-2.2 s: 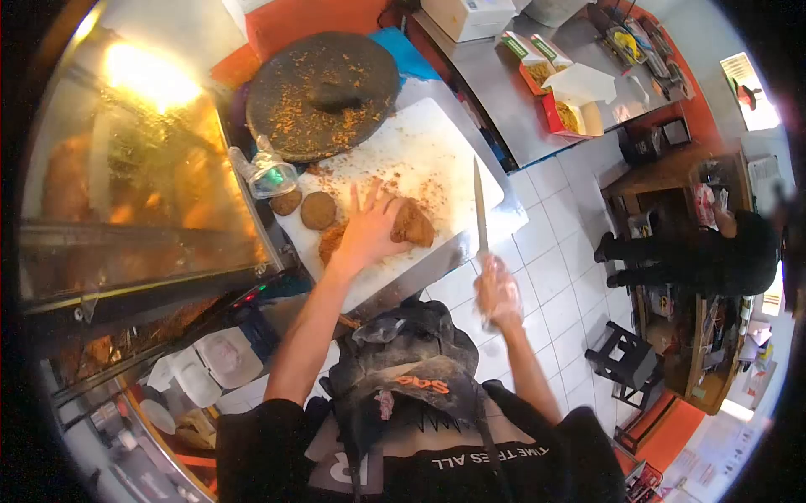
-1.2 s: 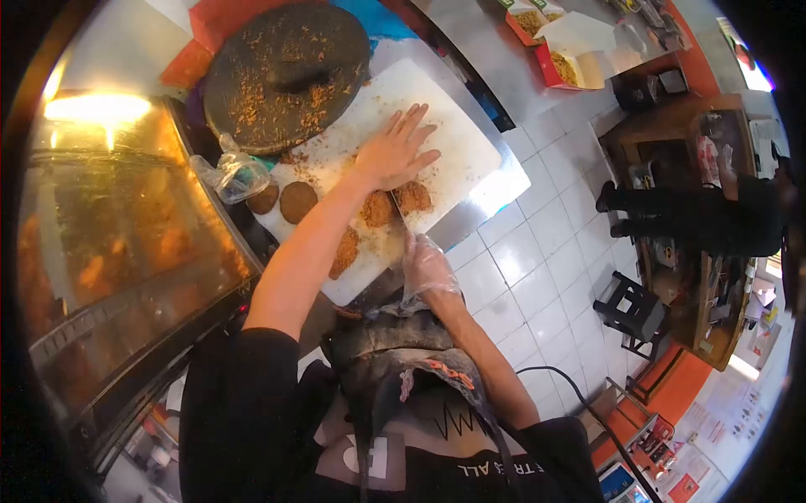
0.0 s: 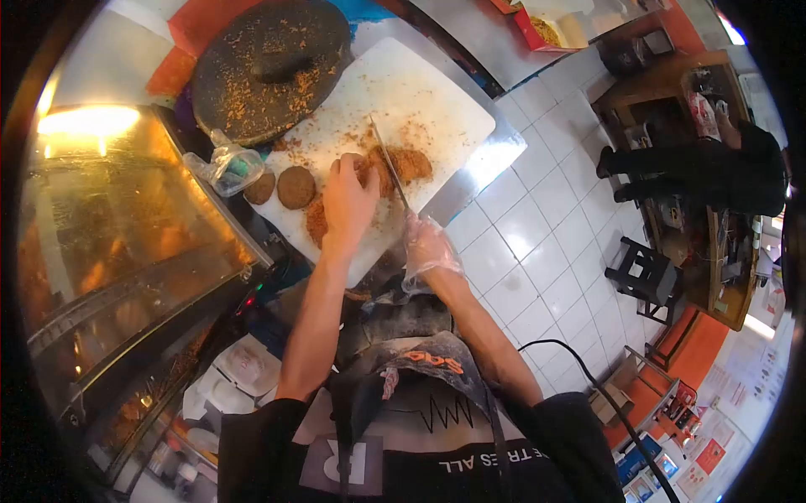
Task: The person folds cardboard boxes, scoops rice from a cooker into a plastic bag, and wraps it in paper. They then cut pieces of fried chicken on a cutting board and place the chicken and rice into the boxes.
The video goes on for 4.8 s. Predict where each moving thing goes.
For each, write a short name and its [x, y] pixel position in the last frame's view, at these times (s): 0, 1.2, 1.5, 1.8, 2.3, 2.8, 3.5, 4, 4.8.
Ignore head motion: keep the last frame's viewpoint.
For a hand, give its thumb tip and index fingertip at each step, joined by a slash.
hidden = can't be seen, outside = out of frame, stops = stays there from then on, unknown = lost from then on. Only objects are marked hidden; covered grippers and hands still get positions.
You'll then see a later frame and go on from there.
large kitchen knife: [394, 180] [372, 185] [379, 192] [374, 190] [379, 189] [414, 179] [427, 172] [451, 116] [427, 109]
left hand: [374, 166]/[358, 159] [357, 101]/[350, 91] [358, 172]/[348, 164] [364, 121]/[353, 112] [411, 108]/[409, 92] [464, 113]/[464, 99] [480, 116]/[480, 101] [312, 123]/[320, 91] [428, 297]/[414, 278]
right hand: [412, 217]/[418, 234] [387, 228]/[388, 242] [394, 230]/[396, 249] [389, 229]/[394, 246] [390, 223]/[395, 237] [423, 208]/[427, 225] [439, 196]/[444, 217] [463, 156]/[472, 146] [454, 196]/[437, 158]

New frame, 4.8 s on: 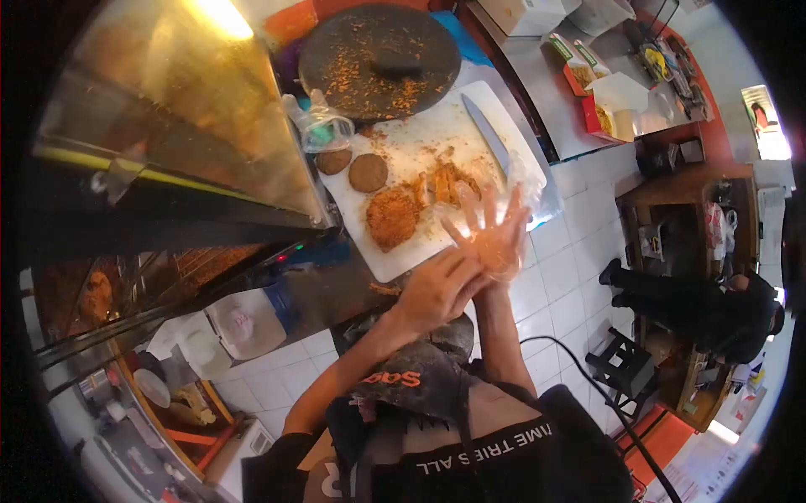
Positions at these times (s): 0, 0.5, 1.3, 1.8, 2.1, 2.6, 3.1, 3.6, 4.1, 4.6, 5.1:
large kitchen knife: [495, 147] [495, 147] [495, 147] [495, 147] [495, 147] [495, 147] [495, 147] [496, 144] [454, 197] [445, 196] [460, 198]
fried chicken piece: [447, 186] [455, 183] [448, 182] [450, 183] [449, 184] [358, 270] [263, 313] stops
round fried chicken piece: [393, 216] [393, 216] [393, 216] [393, 216] [393, 216] [393, 216] [393, 216] [393, 216] [442, 186] stops
left hand: [483, 292]/[480, 271] [358, 342]/[360, 341] [319, 380]/[332, 376] [312, 392]/[325, 386] [300, 400]/[314, 395] [259, 393]/[263, 388] [235, 382]/[235, 377] [368, 249]/[358, 240] [418, 194]/[407, 189] [478, 149]/[477, 136] [496, 116]/[496, 103]
right hand: [532, 214]/[515, 187] [427, 185]/[451, 163] [448, 194]/[472, 158] [428, 206]/[447, 172] [425, 207]/[437, 171] [309, 324]/[300, 296] [248, 339]/[237, 320] [509, 184]/[516, 172] [470, 239]/[475, 222] [452, 239]/[458, 215] [464, 230]/[470, 223]

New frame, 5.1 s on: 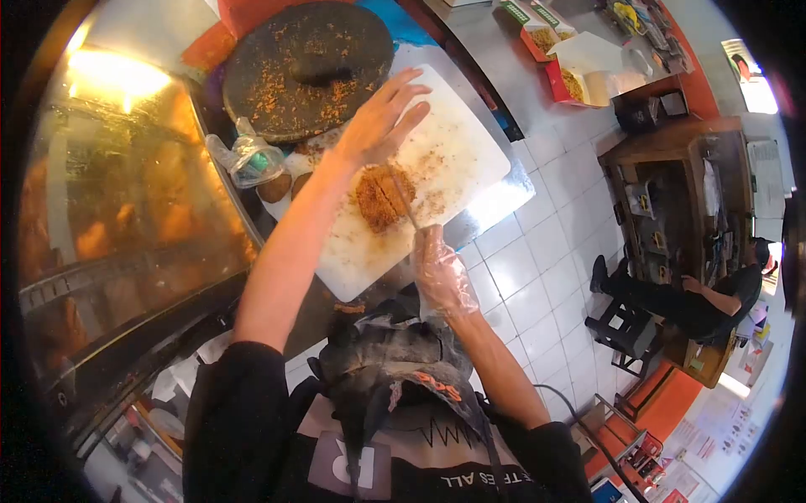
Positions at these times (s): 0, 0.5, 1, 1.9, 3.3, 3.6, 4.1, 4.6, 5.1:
large kitchen knife: [407, 207] [399, 202] [409, 199] [380, 222] [362, 226] [463, 160] [455, 155] stops
round fried chicken piece: [385, 196] [385, 196] [385, 196] [385, 196] [385, 196] [385, 196] [374, 196] [373, 189] [203, 402]
left hand: [428, 114]/[429, 96] [434, 140]/[432, 125] [434, 112]/[434, 98] [400, 135]/[400, 118] [380, 144]/[380, 129] [315, 270]/[316, 233] [273, 409]/[272, 384] [228, 450]/[226, 439] [201, 420]/[199, 420]
right hand: [414, 244]/[423, 232] [418, 245]/[419, 220] [425, 240]/[426, 211] [398, 266]/[397, 244] [381, 263]/[381, 240] [459, 206]/[474, 180] [337, 227]/[369, 163] [349, 209]/[372, 170] [201, 423]/[192, 402]

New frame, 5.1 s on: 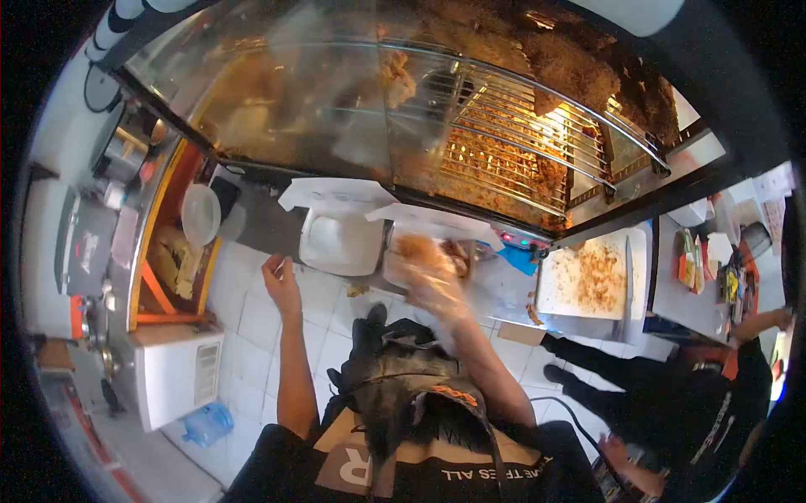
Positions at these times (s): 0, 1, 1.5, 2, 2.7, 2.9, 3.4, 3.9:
fried chicken piece: [456, 258] [452, 266] [459, 279] [595, 353] [683, 336] [683, 324] [687, 307] [715, 298]
round fried chicken piece: [422, 254] [371, 246] [372, 260] [513, 340] [649, 311] [653, 301] [675, 288] [699, 280]
white cardboard box with pink-printed rice packet: [428, 253] [432, 263] [439, 271] [582, 347] [679, 327] [679, 317] [683, 300] [713, 293]
white cardboard box with white rice packet: [341, 239] [354, 239] [355, 255] [500, 339] [646, 304] [650, 294] [671, 282] [696, 274]
left hand: [287, 259]/[280, 256] [324, 217]/[331, 219] [318, 239]/[318, 231] [467, 315]/[450, 296] [641, 281]/[629, 269] [645, 271]/[631, 259] [672, 263]/[660, 252] [691, 273]/[679, 261]
right hand: [397, 263]/[403, 239] [468, 285]/[484, 291] [476, 303]/[483, 287] [605, 370]/[605, 355] [687, 351]/[684, 343] [687, 339]/[685, 331] [689, 319]/[688, 314] [713, 316]/[715, 316]

